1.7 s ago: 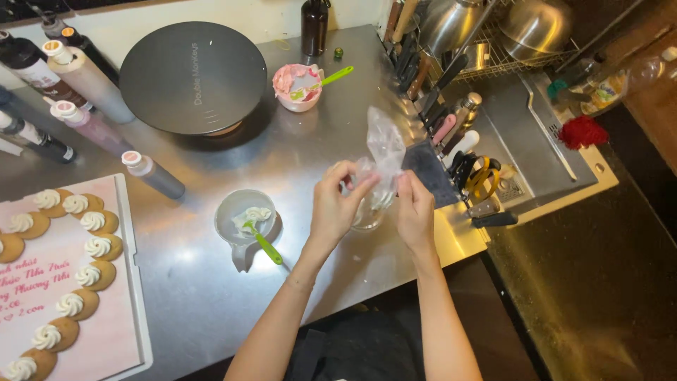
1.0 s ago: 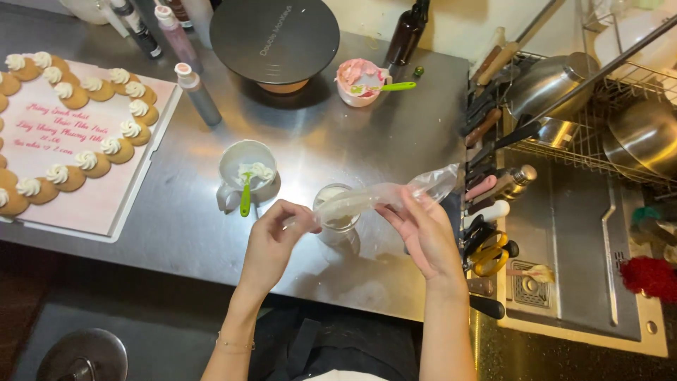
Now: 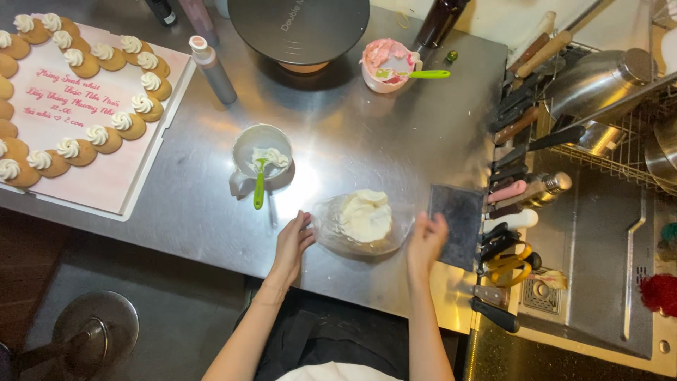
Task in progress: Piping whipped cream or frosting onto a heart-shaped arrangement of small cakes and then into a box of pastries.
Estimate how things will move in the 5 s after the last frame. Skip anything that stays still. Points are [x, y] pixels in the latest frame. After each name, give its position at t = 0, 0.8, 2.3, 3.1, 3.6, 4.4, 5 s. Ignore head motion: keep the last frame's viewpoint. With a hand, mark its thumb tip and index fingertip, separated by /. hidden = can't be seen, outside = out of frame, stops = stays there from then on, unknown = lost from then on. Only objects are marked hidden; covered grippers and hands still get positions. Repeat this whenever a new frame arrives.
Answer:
clear piping bag with white cream: [362, 220] [373, 234] stops
white plastic cup with handle: [262, 153] [236, 153] [62, 45] [252, 177] [293, 179] [319, 132] [319, 132]
green spatula with white cream: [260, 184] [249, 162] [179, 92] [367, 254] [384, 310] [298, 156] [298, 156]
left hand: [299, 214]/[310, 216] [216, 178]/[210, 164] outside [237, 208]/[218, 210] [280, 206]/[265, 204] [300, 193]/[282, 168] [191, 277]/[198, 273]
right hand: [427, 216]/[431, 215] [237, 202]/[255, 154] [176, 125]/[145, 71] [354, 289]/[370, 275] [364, 342]/[380, 334] [381, 288]/[361, 288] [342, 295]/[333, 303]

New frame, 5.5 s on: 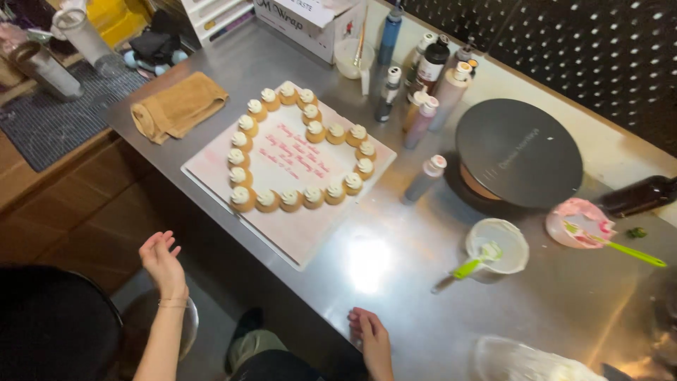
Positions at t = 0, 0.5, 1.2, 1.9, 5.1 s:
folded tan cloth: [178, 107] [178, 107] [178, 107] hidden [176, 57]
left hand: [159, 239]/[160, 234] [200, 139]/[197, 121] [236, 309]/[239, 299] outside/[201, 372] [173, 75]/[167, 70]
right hand: [364, 315]/[355, 312] [340, 294]/[343, 290] [361, 337]/[365, 335] outside unknown

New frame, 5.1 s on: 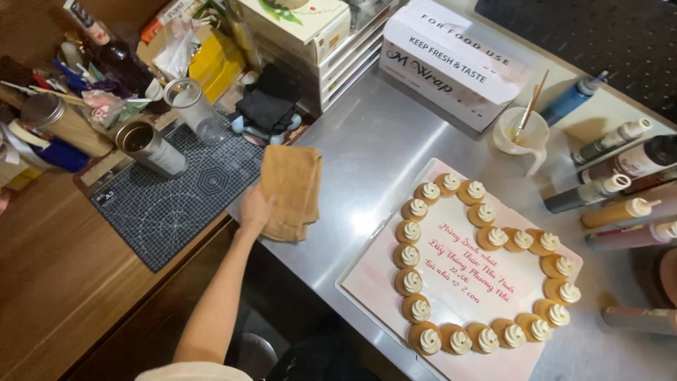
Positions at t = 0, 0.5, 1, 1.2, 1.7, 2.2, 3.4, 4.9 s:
folded tan cloth: [290, 193] [157, 246] [242, 267] stops
pink board with heart of small cakes: [465, 275] [465, 275] [467, 270] [465, 272] [403, 238] [407, 212] stops
left hand: [271, 194]/[260, 184] [157, 249]/[125, 271] [381, 268]/[372, 250] [388, 269]/[374, 251] [338, 243]/[323, 228] [305, 242]/[296, 228] outside [648, 360]/[623, 342]

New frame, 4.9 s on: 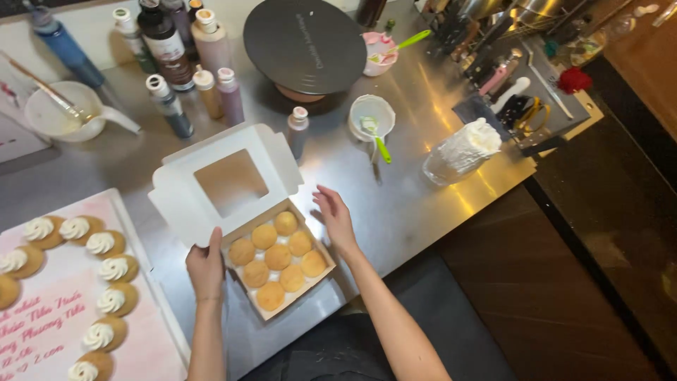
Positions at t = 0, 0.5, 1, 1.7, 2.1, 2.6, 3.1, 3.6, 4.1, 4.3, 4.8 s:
clear piping bag with white cream: [469, 147] [469, 147] [481, 148] outside outside [596, 120] [317, 269] [293, 214] [315, 212] [311, 215] [304, 215]
white windowed pastry box: [270, 249] [295, 217] stops
left hand: [216, 234]/[209, 232] [411, 210]/[422, 214] [432, 155]/[443, 152] [613, 50]/[604, 7] [543, 39]/[545, 10] [577, 92]/[565, 65] [312, 128]/[312, 121] [296, 197]/[289, 193] [341, 246]/[335, 243] [313, 229]/[323, 221] [310, 228]/[327, 218]
right hand: [324, 200]/[321, 189] [483, 184]/[461, 186] [486, 149]/[468, 146] outside outside [547, 109]/[497, 76] [310, 219]/[290, 243] [308, 212]/[302, 178] [339, 206]/[340, 203] [338, 207]/[332, 213] [322, 204]/[325, 207]

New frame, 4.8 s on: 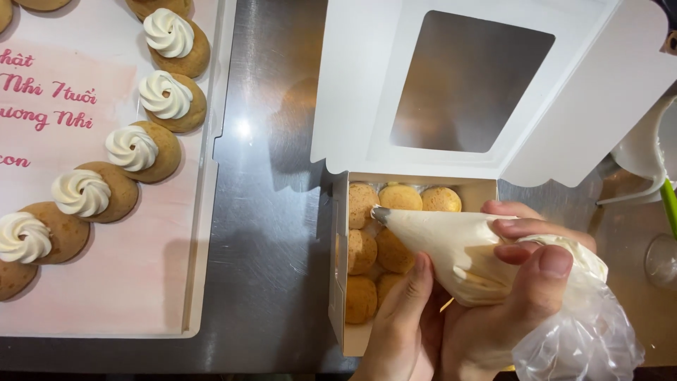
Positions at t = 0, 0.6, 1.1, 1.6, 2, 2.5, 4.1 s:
clear piping bag with white cream: [471, 254] [465, 253] [464, 252] [461, 256] [460, 258] [461, 259] [535, 281]
left hand: [415, 257]/[458, 241] [411, 253]/[461, 243] [410, 248]/[463, 246] [407, 253]/[458, 247] [407, 255]/[454, 244] [409, 259]/[459, 245] [561, 318]/[537, 244]
right hand: [559, 243]/[513, 234] [550, 253]/[506, 246] [562, 255]/[510, 252] [565, 261]/[509, 264] [562, 258]/[506, 266] [557, 257]/[506, 267] unknown

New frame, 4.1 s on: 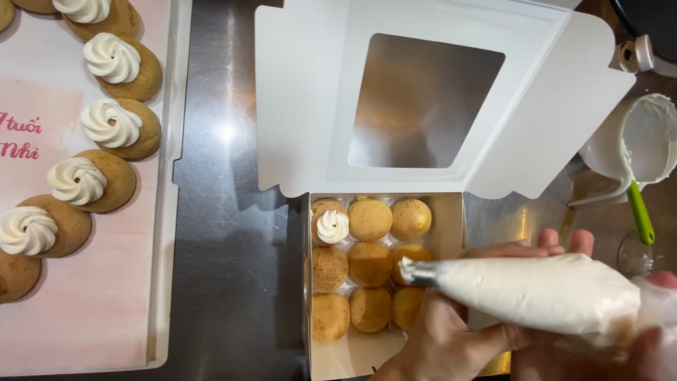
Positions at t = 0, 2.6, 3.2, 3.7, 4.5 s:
clear piping bag with white cream: [534, 291] [505, 278] [520, 256] [517, 253] [516, 252]
left hand: [561, 332]/[536, 252] outside/[373, 374] [461, 256]/[493, 245] [456, 253]/[493, 248] [454, 253]/[491, 246]

